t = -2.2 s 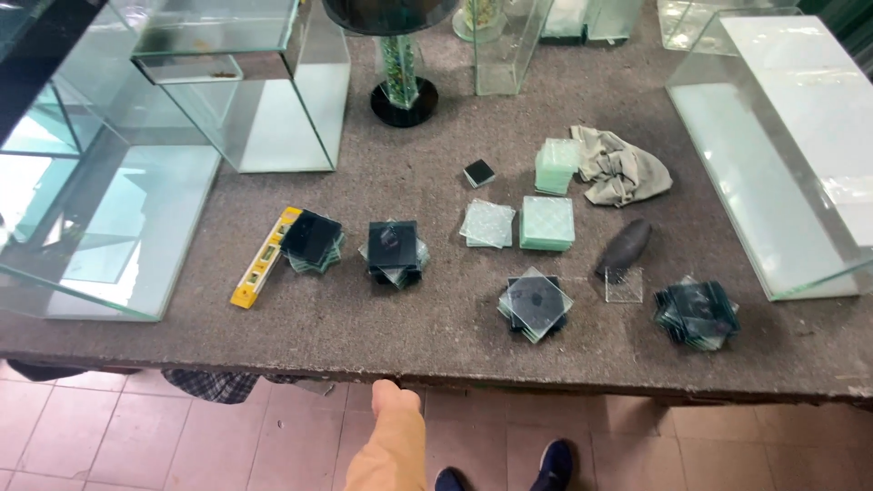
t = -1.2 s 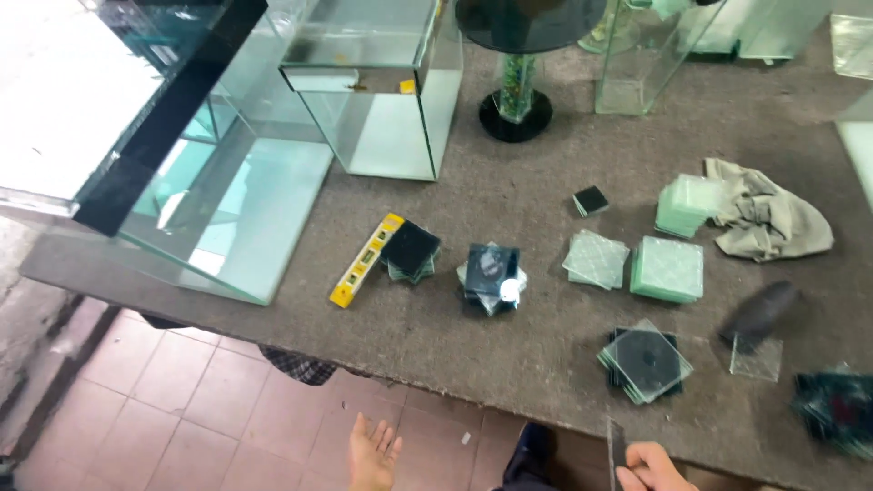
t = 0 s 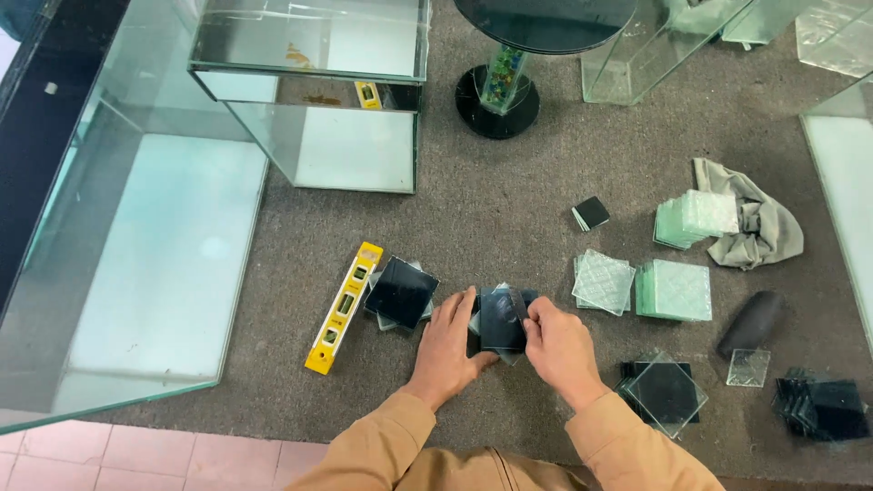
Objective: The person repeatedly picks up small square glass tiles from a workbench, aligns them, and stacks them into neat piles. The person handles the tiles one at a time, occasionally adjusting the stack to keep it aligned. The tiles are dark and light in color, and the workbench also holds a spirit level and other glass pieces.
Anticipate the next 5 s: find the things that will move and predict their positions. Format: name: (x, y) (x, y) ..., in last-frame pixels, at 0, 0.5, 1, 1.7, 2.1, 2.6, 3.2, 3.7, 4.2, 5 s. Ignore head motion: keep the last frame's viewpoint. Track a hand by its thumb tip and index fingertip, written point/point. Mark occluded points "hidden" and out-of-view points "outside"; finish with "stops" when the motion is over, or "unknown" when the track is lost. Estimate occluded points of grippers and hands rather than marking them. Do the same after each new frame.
stack of dark and clear square glass tiles: (501, 322) (503, 316) (517, 317) (521, 320) (510, 320) (509, 323) (514, 323) (513, 322) (511, 321) (518, 321)
thin metal blade: (520, 306) (507, 311) (548, 393) (558, 351) (553, 334) (552, 331) (547, 327) (544, 347) (541, 377) (537, 389)
left hand: (495, 353)/(469, 289) (497, 354)/(476, 279) (523, 355)/(523, 275) (522, 363)/(529, 279) (501, 359)/(508, 279) (488, 360)/(514, 285) (492, 360)/(521, 284) (495, 360)/(517, 283) (485, 357)/(513, 281) (527, 349)/(515, 291)
right hand: (532, 321)/(535, 329) (526, 331)/(529, 338) (552, 406)/(556, 411) (564, 374)/(565, 347) (565, 361)/(559, 331) (565, 356)/(557, 327) (556, 352)/(554, 319) (548, 380)/(552, 343) (550, 403)/(544, 372) (540, 409)/(540, 390)

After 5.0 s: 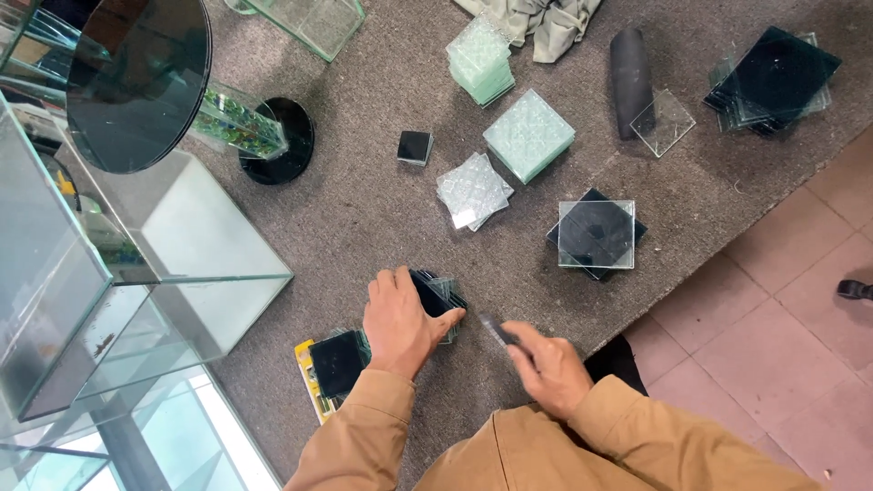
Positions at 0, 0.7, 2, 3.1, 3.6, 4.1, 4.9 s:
stack of dark and clear square glass tiles: (432, 301) (419, 312) (417, 322) (428, 325) stops
left hand: (462, 313)/(407, 283) (452, 356)/(372, 323) (433, 351)/(390, 320) (392, 343)/(390, 317) (397, 336)/(400, 316) (396, 341)/(408, 324) (392, 343)/(401, 323)
right hand: (511, 351)/(500, 334) (476, 330)/(459, 292) (444, 356)/(384, 306) (380, 320)/(394, 308) (380, 310)/(399, 303) stops

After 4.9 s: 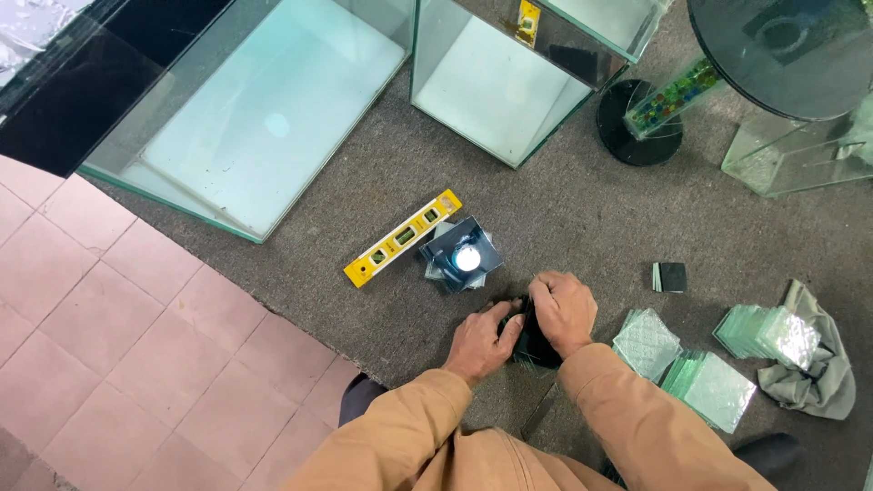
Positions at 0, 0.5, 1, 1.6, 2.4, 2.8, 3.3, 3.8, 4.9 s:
stack of dark and clear square glass tiles: (532, 336) (544, 336) (543, 332) (540, 327) (556, 325) (564, 325) (564, 323) (561, 325) (567, 320)
thin metal blade: (542, 408) (542, 408) (542, 408) (542, 408) (542, 408) (542, 408) (534, 404) (624, 384) (600, 352)
left hand: (518, 313)/(518, 306) (518, 310)/(520, 300) (509, 373)/(503, 293) (518, 366)/(533, 285) (560, 350)/(543, 290) (572, 352)/(555, 272) (570, 360)/(540, 268) (564, 360)/(546, 275) (570, 349)/(571, 291)
right hand: (535, 284)/(539, 303) (566, 272)/(546, 272) (557, 391)/(570, 369) (548, 374)/(569, 305) (538, 418)/(555, 427) (512, 410)/(531, 419) (515, 421)/(525, 426) (596, 407)/(601, 400) (601, 398)/(592, 352)

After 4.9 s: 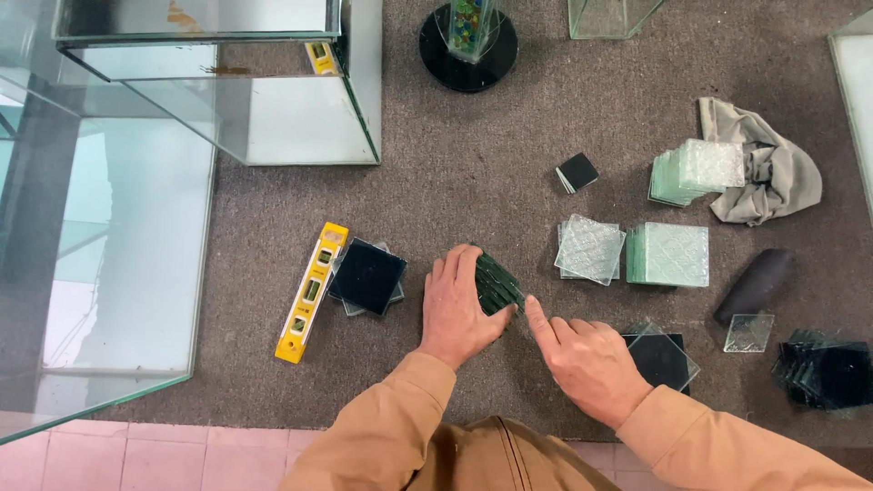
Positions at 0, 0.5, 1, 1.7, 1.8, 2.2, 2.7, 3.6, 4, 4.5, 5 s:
stack of dark and clear square glass tiles: (492, 285) (493, 284) (494, 283) (494, 281) (493, 280) (495, 280) (494, 282) (494, 287) (490, 297) (500, 296) (487, 303)
thin metal blade: (524, 306) (522, 285) (516, 271) (494, 255) hidden hidden hidden (545, 313) (544, 356) stops
left hand: (511, 309)/(480, 257) (510, 313)/(474, 258) (507, 318)/(470, 251) (507, 309)/(478, 259) (506, 305)/(479, 259) (505, 311)/(479, 256) (507, 310)/(479, 260) (507, 313)/(482, 255) (499, 326)/(480, 256) (512, 329)/(477, 256) (503, 333)/(474, 256)
right hand: (564, 336)/(529, 301) (547, 316)/(528, 283) (538, 281)/(517, 274) (525, 277)/(525, 281) (528, 282)/(521, 281) (535, 285)/(512, 273) (531, 273)/(527, 277) (558, 337)/(556, 314) (514, 254)/(499, 250) (495, 259)/(484, 245) (502, 332)/(498, 258)

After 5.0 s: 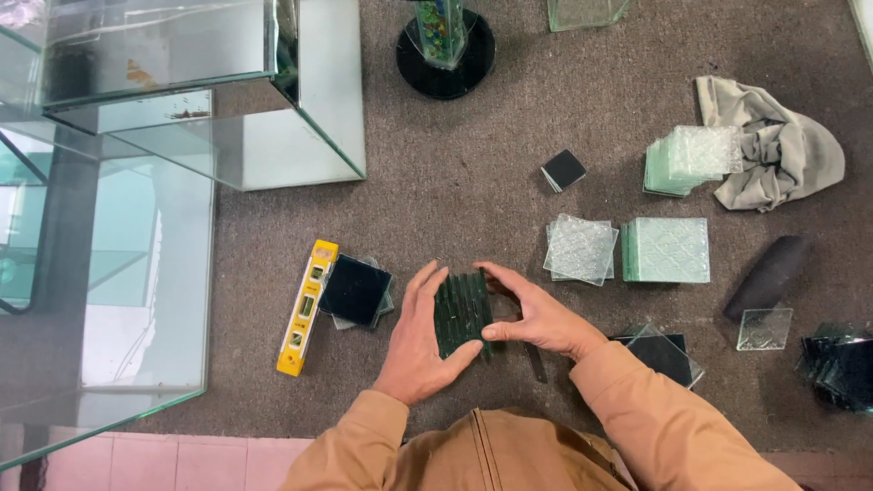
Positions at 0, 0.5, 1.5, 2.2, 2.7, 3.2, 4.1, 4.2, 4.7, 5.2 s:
stack of dark and clear square glass tiles: (462, 312) (456, 306) (453, 343) stops
left hand: (478, 343)/(446, 267) (469, 321)/(424, 269) (429, 373)/(397, 329) (418, 359)/(420, 351) (421, 362)/(418, 365) (440, 384)/(407, 309) (420, 369)/(441, 291) (419, 368)/(443, 291) (420, 366)/(454, 302) (442, 392)/(406, 334)
right hand: (480, 340)/(478, 265) (467, 348)/(474, 262) (495, 366)/(503, 311) (468, 397)/(468, 303) (480, 437)/(482, 387) (472, 425)/(479, 369) (458, 408)/(492, 341) (455, 401)/(492, 325) (458, 389)/(484, 317) (470, 349)/(493, 328)

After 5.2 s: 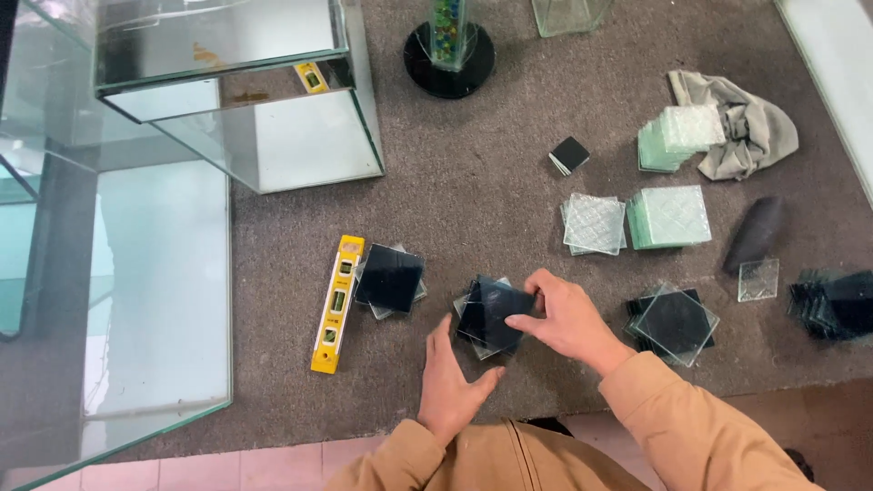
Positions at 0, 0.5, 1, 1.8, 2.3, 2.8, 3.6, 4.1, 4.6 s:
left hand: (494, 362)/(448, 314) (488, 346)/(458, 309) (486, 349)/(464, 314) (537, 356)/(436, 347) (502, 360)/(457, 347) (461, 327)/(457, 316) (453, 316)/(467, 315) stops
right hand: (511, 322)/(530, 300) (512, 316)/(547, 307) (517, 320)/(555, 316) (541, 295)/(534, 301) (512, 282)/(508, 287) (493, 273)/(508, 291) stops

